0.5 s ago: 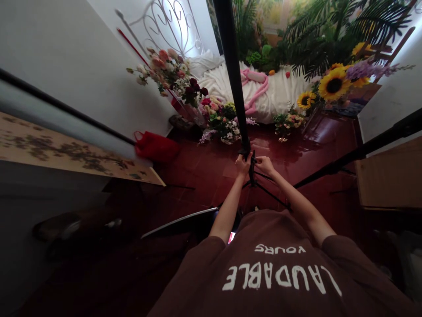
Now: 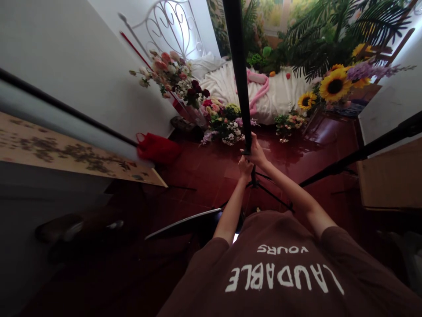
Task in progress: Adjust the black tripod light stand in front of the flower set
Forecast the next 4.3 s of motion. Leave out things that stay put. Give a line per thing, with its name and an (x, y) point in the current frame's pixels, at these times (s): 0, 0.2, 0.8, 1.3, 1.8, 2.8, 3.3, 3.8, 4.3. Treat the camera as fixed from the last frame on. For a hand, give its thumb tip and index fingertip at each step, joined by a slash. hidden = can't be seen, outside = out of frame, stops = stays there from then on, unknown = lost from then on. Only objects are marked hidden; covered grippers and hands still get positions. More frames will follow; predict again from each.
black tripod light stand with hanging plug: (356, 156) (356, 156) (356, 156) (356, 156) (356, 156) (356, 156) (376, 142) (374, 140) (373, 139)
left hand: (252, 159)/(250, 156) (252, 159)/(249, 153) (252, 154)/(249, 151) (252, 155)/(249, 152) (253, 154)/(248, 151) (277, 178)/(272, 175) (338, 168)/(338, 159) (343, 166)/(341, 163) (343, 167)/(340, 163)
right hand: (240, 150)/(246, 132) (244, 148)/(247, 141) (237, 122)/(238, 109) (254, 161)/(256, 156) (256, 161)/(260, 164) (311, 181)/(313, 178) (351, 174)/(344, 177) (348, 169)/(348, 173) (352, 173)/(345, 175)

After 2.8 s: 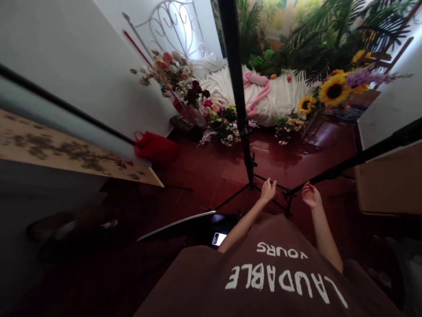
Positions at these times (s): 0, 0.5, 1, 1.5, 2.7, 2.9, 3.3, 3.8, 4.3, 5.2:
black tripod light stand with hanging plug: (355, 160) (371, 148) (369, 146) (368, 145) (370, 147) (367, 148) (369, 149) (371, 148) (353, 163) (353, 163)
left hand: (275, 181)/(270, 178) (336, 173)/(336, 164) (341, 172)/(339, 168) (341, 172)/(338, 169) (333, 174)/(333, 162) (336, 172)/(336, 162) (337, 172)/(334, 162) (338, 172)/(335, 163) (281, 172)/(279, 173) (249, 155)/(248, 154)
right hand: (309, 186)/(310, 183) (348, 180)/(341, 182) (346, 175)/(345, 178) (349, 179)/(343, 180) (337, 162)/(351, 151) (345, 175)/(365, 163) (350, 179)/(355, 169) (345, 169)/(345, 172) (327, 190)/(325, 188) (257, 161)/(259, 169)

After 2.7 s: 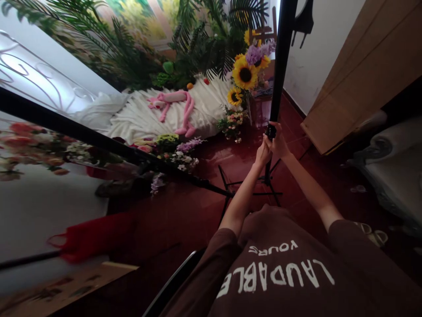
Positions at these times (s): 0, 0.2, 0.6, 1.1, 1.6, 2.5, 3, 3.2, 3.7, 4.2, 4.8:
black tripod light stand with hanging plug: (274, 110) (275, 112) (275, 112) (276, 110) (271, 130) stops
black tripod light stand: (132, 156) (132, 156) (132, 156) (132, 156) (132, 156) (137, 154) (136, 154) (135, 154) (130, 158) (134, 155) (146, 152)
left hand: (272, 145)/(268, 135) (273, 142)/(269, 134) (274, 142)/(269, 135) (274, 142)/(269, 135) (233, 171)/(234, 172) (191, 177)/(194, 176) (193, 177)/(193, 176) stops
right hand: (265, 136)/(267, 120) (275, 143)/(279, 125) (282, 142)/(282, 132) (278, 136)/(279, 139) (278, 160)/(276, 159) (205, 177)/(210, 182) (199, 183)/(209, 179) (207, 184)/(209, 180) (117, 164)/(116, 149) (165, 179)/(170, 172) (202, 182)/(207, 178)

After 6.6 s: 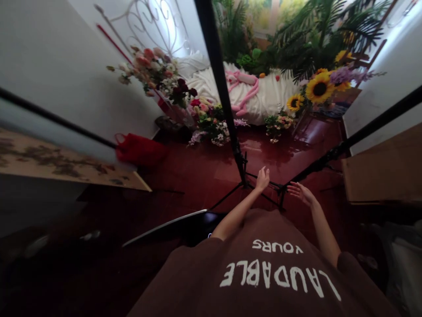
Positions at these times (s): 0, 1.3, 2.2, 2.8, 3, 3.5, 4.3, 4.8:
black tripod light stand with hanging plug: (340, 149) (357, 137) (364, 134) (356, 136) (355, 136) (353, 137) (336, 152) (336, 152)
left hand: (268, 169)/(266, 167) (324, 165)/(324, 158) (326, 162)/(324, 159) (326, 162)/(324, 159) (326, 163)/(323, 159) (326, 163)/(323, 160) (241, 156)/(239, 157) (242, 156)/(239, 150)
right hand: (297, 184)/(292, 183) (329, 170)/(330, 164) (361, 140)/(357, 132) (335, 164)/(333, 163) (338, 160)/(332, 164) (326, 162)/(329, 164) (265, 164)/(268, 171) (249, 157)/(249, 164)

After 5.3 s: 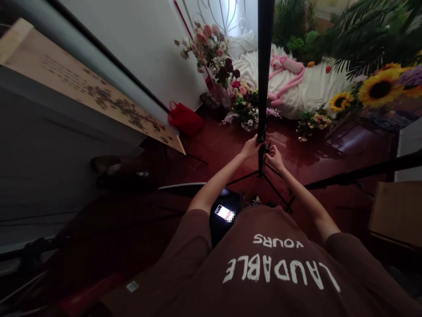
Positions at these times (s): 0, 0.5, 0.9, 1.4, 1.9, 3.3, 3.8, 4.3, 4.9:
black tripod light stand with hanging plug: (368, 172) (368, 172) (368, 172) (368, 172) (368, 172) (368, 172) (393, 165) (407, 158) (401, 158)
black tripod light stand: (262, 110) (263, 102) (263, 100) (264, 99) (264, 99) stops
left hand: (264, 143)/(263, 139) (265, 137)/(263, 134) (267, 115)/(264, 109) (268, 116)/(265, 106) (268, 117)/(265, 109) (288, 166)/(278, 151) (334, 183)/(336, 173) (355, 181)/(356, 177) (353, 181)/(353, 175)

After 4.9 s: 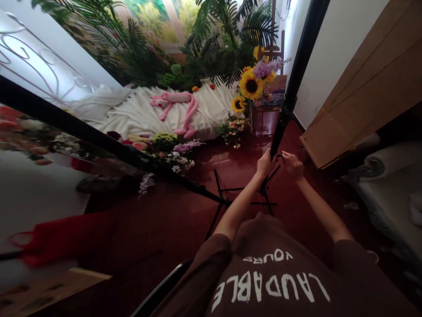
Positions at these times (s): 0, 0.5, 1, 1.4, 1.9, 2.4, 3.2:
black tripod light stand with hanging plug: (282, 123) (282, 121) (283, 121) (281, 122) (281, 124) (280, 125) (282, 134)
right hand: (283, 160)/(280, 159) (274, 114)/(292, 86) (268, 144)/(268, 133) (278, 155)/(279, 139) (284, 158)/(281, 150) (282, 151)/(285, 148) (272, 174)/(273, 176)

